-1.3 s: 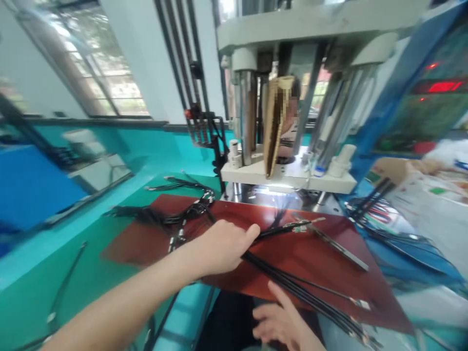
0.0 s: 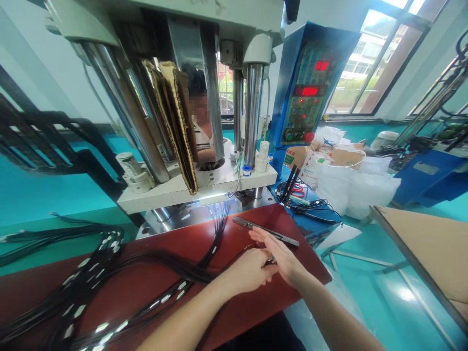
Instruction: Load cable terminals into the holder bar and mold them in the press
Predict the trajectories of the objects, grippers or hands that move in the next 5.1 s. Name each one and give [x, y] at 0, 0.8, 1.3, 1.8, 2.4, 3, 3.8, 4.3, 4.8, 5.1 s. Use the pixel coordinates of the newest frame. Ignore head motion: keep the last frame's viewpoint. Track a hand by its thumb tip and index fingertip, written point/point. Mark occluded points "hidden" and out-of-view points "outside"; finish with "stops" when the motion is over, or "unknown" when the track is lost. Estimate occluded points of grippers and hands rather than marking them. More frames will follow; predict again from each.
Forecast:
metal terminal holder bar: [266, 231] [281, 241] [274, 234] [271, 232] [273, 232] [275, 233] [272, 240] [272, 236] stops
left hand: [275, 266]/[274, 271] [272, 256]/[264, 258] [273, 259]/[267, 262] [272, 260]/[271, 265] [273, 256]/[269, 257] [267, 243]/[262, 246] [265, 239]/[261, 243] stops
right hand: [267, 237]/[255, 228] [288, 255]/[288, 259] [281, 244]/[276, 256] [277, 246]/[272, 256] [281, 247]/[273, 239] [282, 246]/[273, 238] [278, 247]/[273, 234] [280, 248]/[275, 235] [278, 249]/[273, 235] [275, 250]/[272, 235]

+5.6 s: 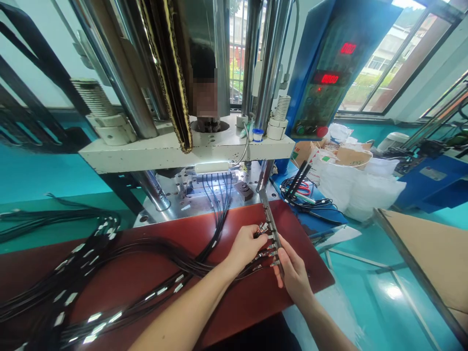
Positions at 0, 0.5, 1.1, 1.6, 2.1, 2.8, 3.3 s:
left hand: [266, 236]/[268, 239] [262, 228]/[259, 229] [266, 232]/[262, 239] [264, 228]/[260, 233] [260, 223]/[251, 226] [248, 214]/[245, 216] [252, 220]/[248, 228]

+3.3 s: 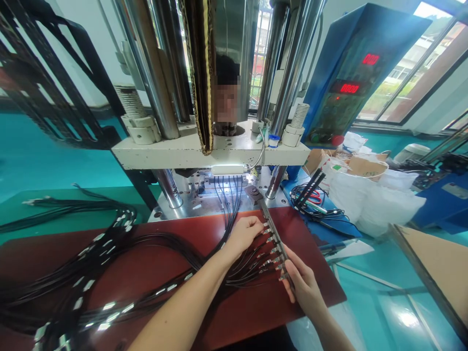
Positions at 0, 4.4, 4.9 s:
black cable bundle with white labels: [220, 244] [240, 214] [257, 237]
left hand: [263, 226]/[259, 233] [234, 187]/[249, 193] [261, 211]/[266, 216]

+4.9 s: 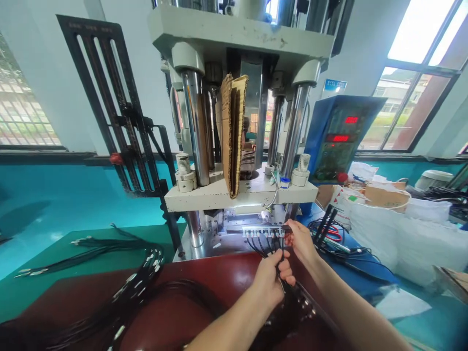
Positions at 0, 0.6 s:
black cable bundle with white labels: [279, 278] [281, 317]
metal terminal holder bar: [260, 229] [305, 248]
left hand: [280, 250]/[285, 254] [300, 295]/[307, 305]
right hand: [287, 220]/[285, 225] [328, 244]/[326, 249]

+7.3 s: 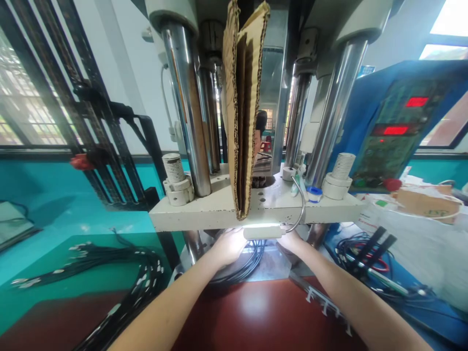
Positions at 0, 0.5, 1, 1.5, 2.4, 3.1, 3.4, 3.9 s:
black cable bundle with metal terminals: [230, 278] [231, 278] [232, 279] [235, 280] [237, 281] [240, 280] [238, 280] [226, 281]
left hand: [248, 241]/[252, 238] [234, 240]/[244, 237] [242, 246]/[256, 236] [247, 241]/[257, 237] [250, 243]/[261, 236] [269, 240]/[269, 229] [270, 244]/[267, 231] [245, 248]/[246, 234]

